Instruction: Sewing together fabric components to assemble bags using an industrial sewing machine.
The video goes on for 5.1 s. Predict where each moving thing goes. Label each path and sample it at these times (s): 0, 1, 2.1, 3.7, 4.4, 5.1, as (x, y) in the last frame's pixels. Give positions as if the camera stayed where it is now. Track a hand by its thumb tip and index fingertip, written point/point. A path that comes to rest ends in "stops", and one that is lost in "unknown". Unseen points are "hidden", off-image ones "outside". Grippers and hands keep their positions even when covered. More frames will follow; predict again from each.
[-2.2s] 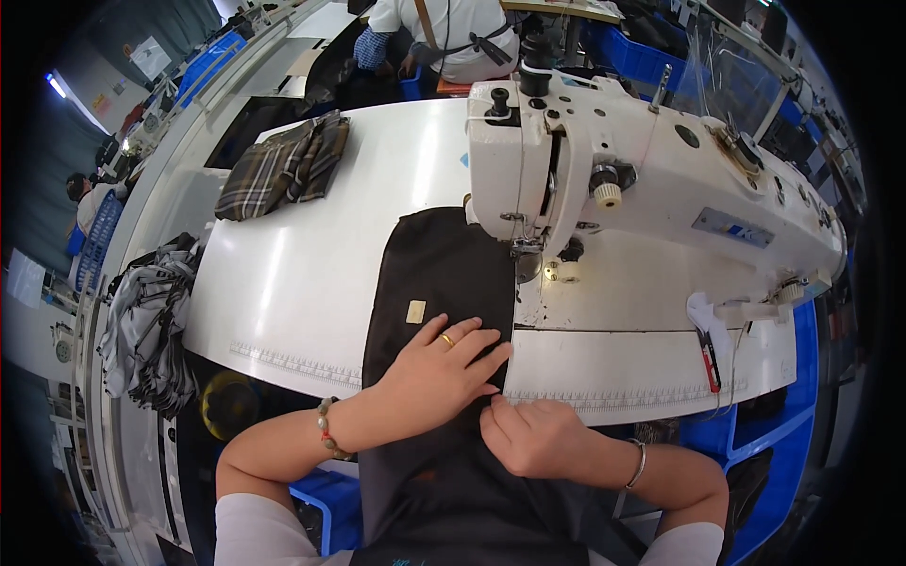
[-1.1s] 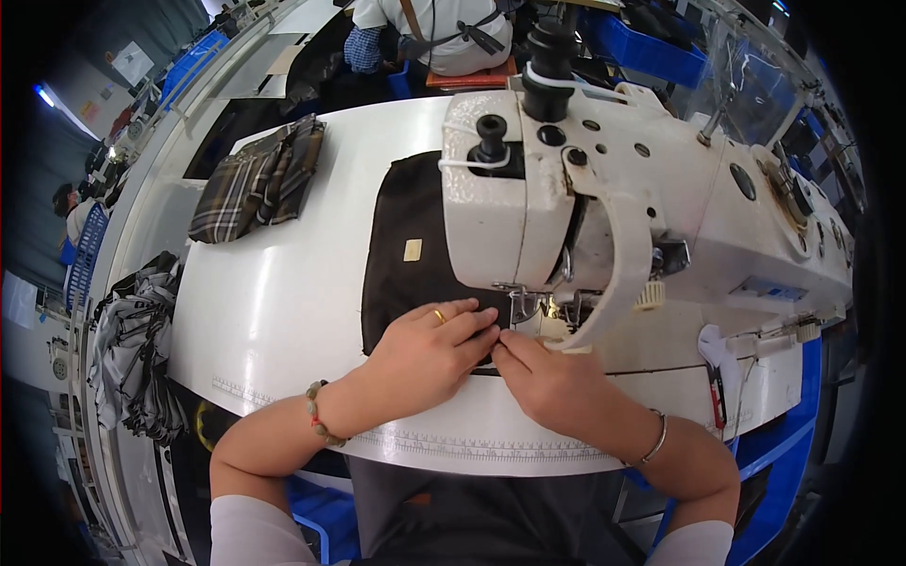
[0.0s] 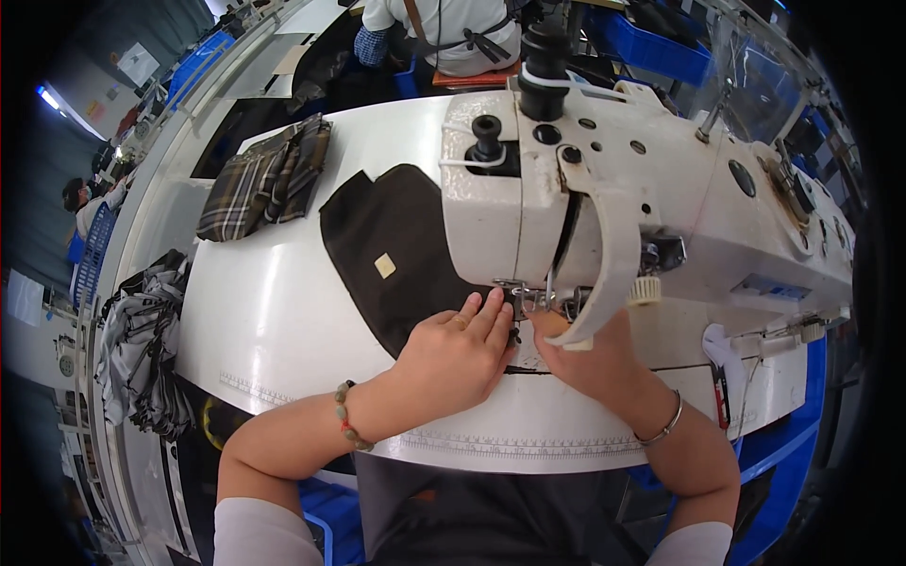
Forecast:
black fabric panel with small sticker: (411, 262) (408, 330) (401, 393) hidden hidden hidden
brown plaid fabric panel: (248, 187) (248, 187) (248, 187) (248, 187) (254, 180) (218, 174)
left hand: (506, 350)/(503, 312) (462, 332)/(445, 284) (423, 381)/(406, 338) (346, 351)/(334, 314) (275, 186)/(267, 192) (191, 163)/(197, 172)
right hand: (534, 326)/(553, 336) (521, 350)/(511, 340) (465, 397)/(480, 348) (628, 344)/(669, 306) (589, 414)/(596, 419) (590, 413)/(595, 415)

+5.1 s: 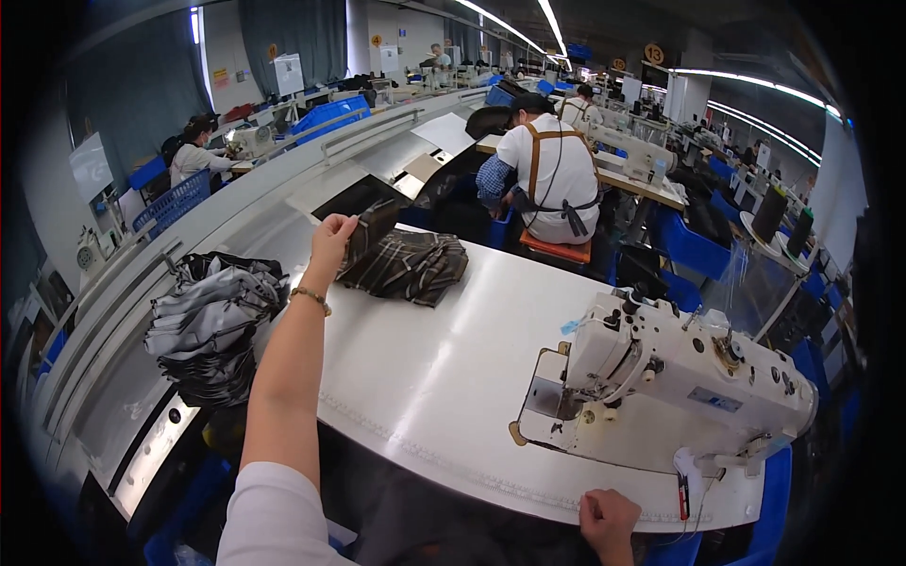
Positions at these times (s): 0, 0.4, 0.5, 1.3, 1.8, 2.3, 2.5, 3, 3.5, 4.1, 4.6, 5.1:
brown plaid fabric panel: (368, 235) (407, 291) (443, 373) (493, 412) (495, 400) (494, 401) (492, 401) (493, 406) (460, 430) stops
left hand: (356, 213)/(355, 223) (434, 315)/(431, 320) (490, 403)/(481, 404) (554, 485)/(533, 448) (564, 471)/(538, 430) (558, 466)/(539, 431) (556, 463)/(539, 429) (548, 476)/(533, 443) (409, 300)/(405, 287) (248, 274)/(236, 272) (237, 251)/(225, 257) (272, 284)/(251, 280)
right hand: (585, 500)/(590, 500) (590, 476)/(590, 466) (569, 460)/(574, 439) (581, 423)/(581, 417) (570, 431)/(572, 422) (566, 436)/(566, 425) (566, 435)/(564, 423) (571, 436)/(567, 425) (531, 459)/(530, 448) stops

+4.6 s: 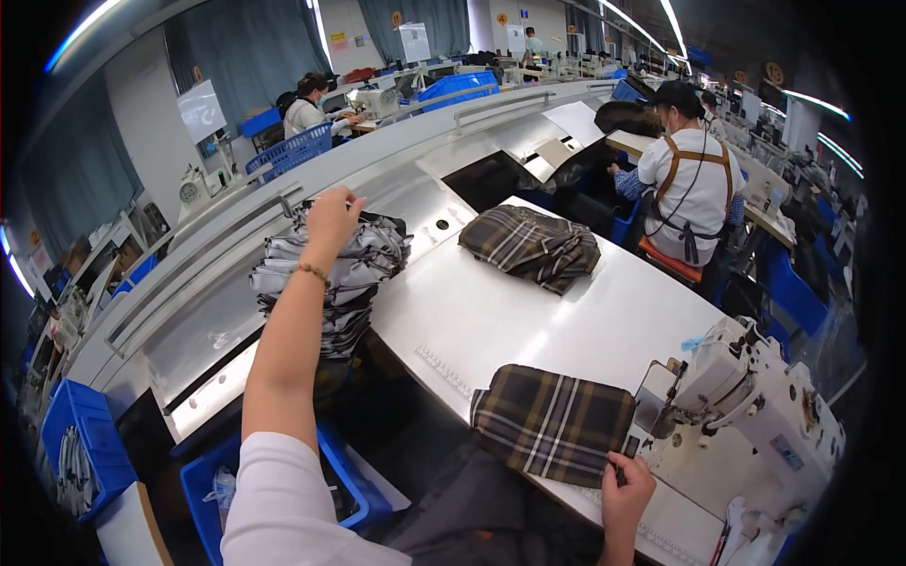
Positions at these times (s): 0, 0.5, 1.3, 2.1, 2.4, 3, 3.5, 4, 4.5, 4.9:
brown plaid fabric panel: (553, 424) (552, 425) (546, 444) (549, 441) (546, 436) stops
stack of black and gray fabric pieces: hidden (339, 219) (352, 226) (355, 228) (361, 203) (451, 281) (447, 283) (451, 297) stops
left hand: (365, 202)/(350, 206) (393, 240)/(371, 233) (375, 260)/(387, 249) (384, 252)/(380, 251) (372, 215)/(373, 212) (489, 334)/(468, 323) (484, 317)/(473, 288) (475, 308)/(468, 295) (482, 305)/(458, 259) (493, 292)/(456, 254)

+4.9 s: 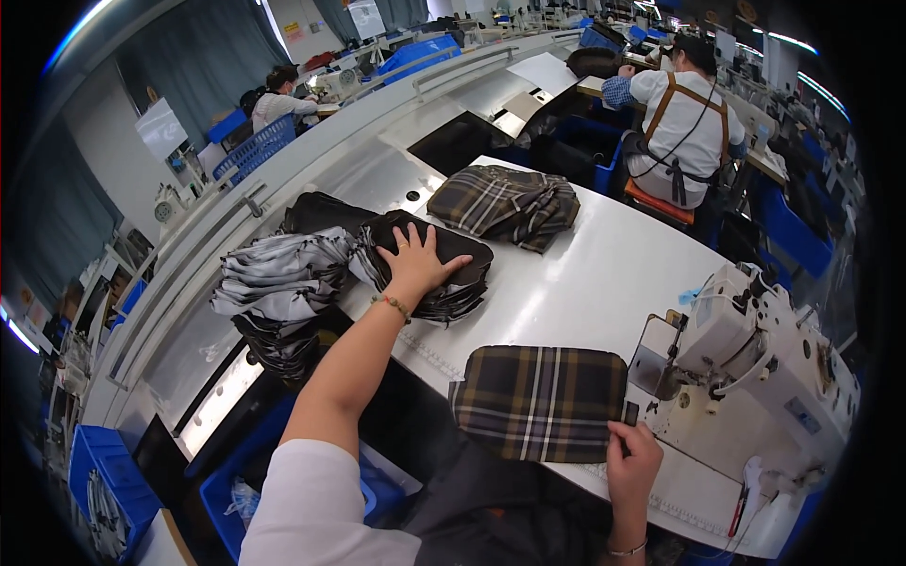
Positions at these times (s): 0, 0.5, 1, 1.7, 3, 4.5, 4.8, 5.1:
brown plaid fabric panel: (539, 403) (549, 385) (549, 385) (600, 398) (595, 476) hidden hidden hidden
stack of black and gray fabric pieces: (426, 269) (425, 249) stops
black fabric panel with gray backing: (429, 252) (417, 241) (416, 210) (573, 390) (552, 516) stops
left hand: (469, 260)/(427, 226) (460, 277)/(450, 262) (425, 216)/(423, 209) (565, 539)/(587, 504) (570, 509)/(574, 493) (586, 517)/(592, 506) (582, 512)/(585, 504) (581, 514)/(581, 507)
right hand: (615, 434)/(614, 425) (615, 431)/(622, 412) (609, 430)/(616, 415) (617, 426)/(617, 433) (600, 533)/(606, 532) (601, 522)/(613, 522) (602, 516)/(613, 516) (602, 514)/(612, 517)

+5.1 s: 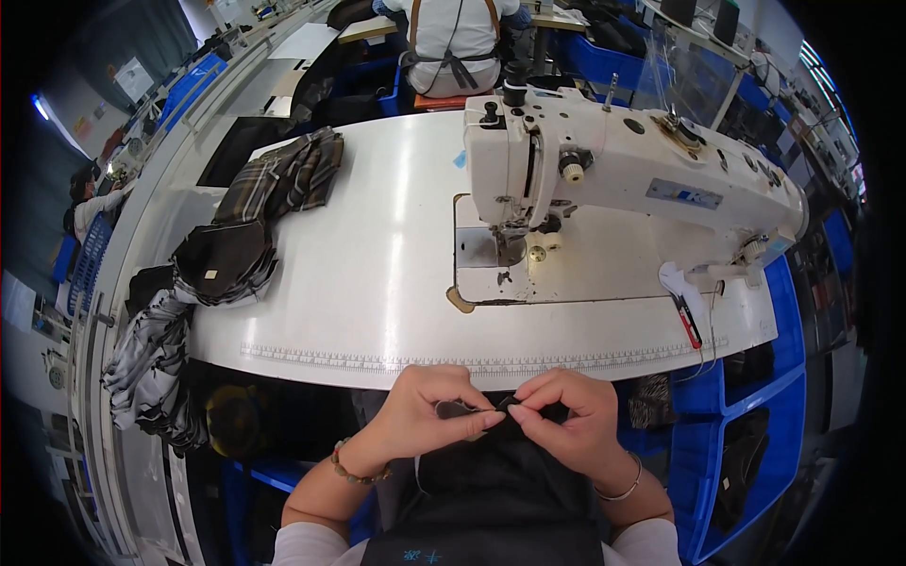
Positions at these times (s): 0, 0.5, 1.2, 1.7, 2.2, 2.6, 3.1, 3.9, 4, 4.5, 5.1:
brown plaid fabric panel: hidden hidden (504, 387) (496, 383) (494, 378) (496, 376) (490, 373) (410, 351) (411, 344) (401, 331) hidden
black fabric panel with gray backing: (484, 433) (483, 433) (474, 422) (472, 415) (468, 412) (472, 411) (468, 412) (398, 304) (397, 298) (392, 295) (395, 280)
left hand: (493, 422)/(487, 415) (486, 412)/(480, 404) (470, 394)/(466, 388) (467, 382)/(461, 377) (461, 371)/(455, 367) (465, 377)/(457, 374) (454, 371)/(450, 367) (478, 273)/(475, 265) (477, 266)/(476, 257) (473, 249)/(480, 238) (472, 236)/(486, 217)
right hand: (513, 411)/(526, 409) (505, 416)/(515, 411) (529, 393)/(532, 368) (523, 393)/(524, 367) (523, 401)/(522, 391) (523, 393)/(533, 388) (513, 387)/(514, 378) (498, 321)/(499, 318) (499, 319)/(497, 311) (502, 313)/(481, 288) (508, 297)/(496, 281)

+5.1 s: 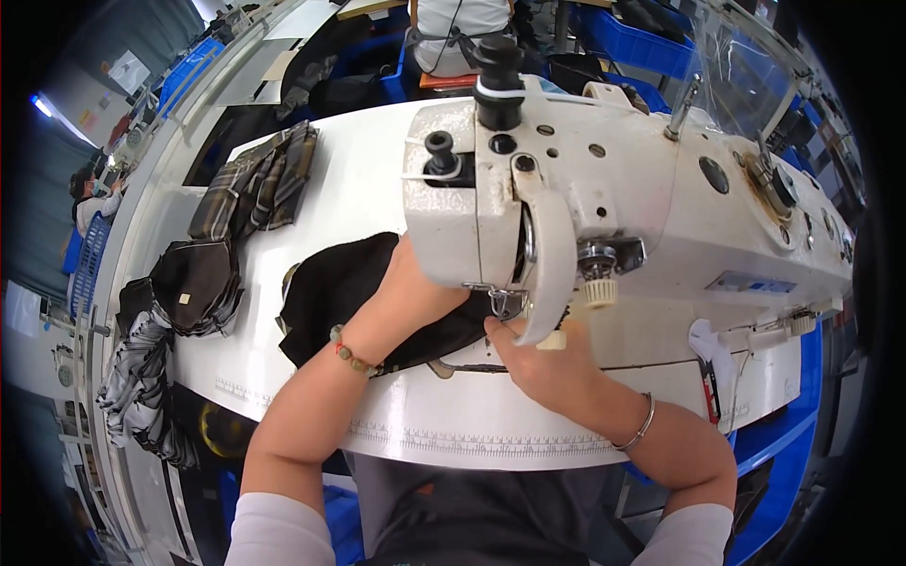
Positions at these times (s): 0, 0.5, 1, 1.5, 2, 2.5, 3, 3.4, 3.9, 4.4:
black fabric panel with gray backing: (379, 304) (380, 298) (382, 290) (384, 287) (385, 286) (385, 286) (385, 300) (389, 304) (391, 307) (385, 302)
left hand: (465, 266)/(484, 243) (468, 260)/(483, 235) (430, 343)/(463, 321) (414, 342)/(466, 313) (418, 342)/(469, 313) (459, 314)/(469, 305) (464, 319)/(472, 305) (460, 341)/(480, 319) (468, 336)/(485, 315) (458, 325)/(479, 307)
right hand: (505, 344)/(491, 324) (502, 330)/(500, 324) (507, 339)/(503, 329) (511, 331)/(497, 319) (509, 333)/(499, 317) (508, 347)/(489, 327) (509, 361)/(486, 340) (506, 373)/(490, 344) (505, 377)/(490, 341) (508, 368)/(488, 328)

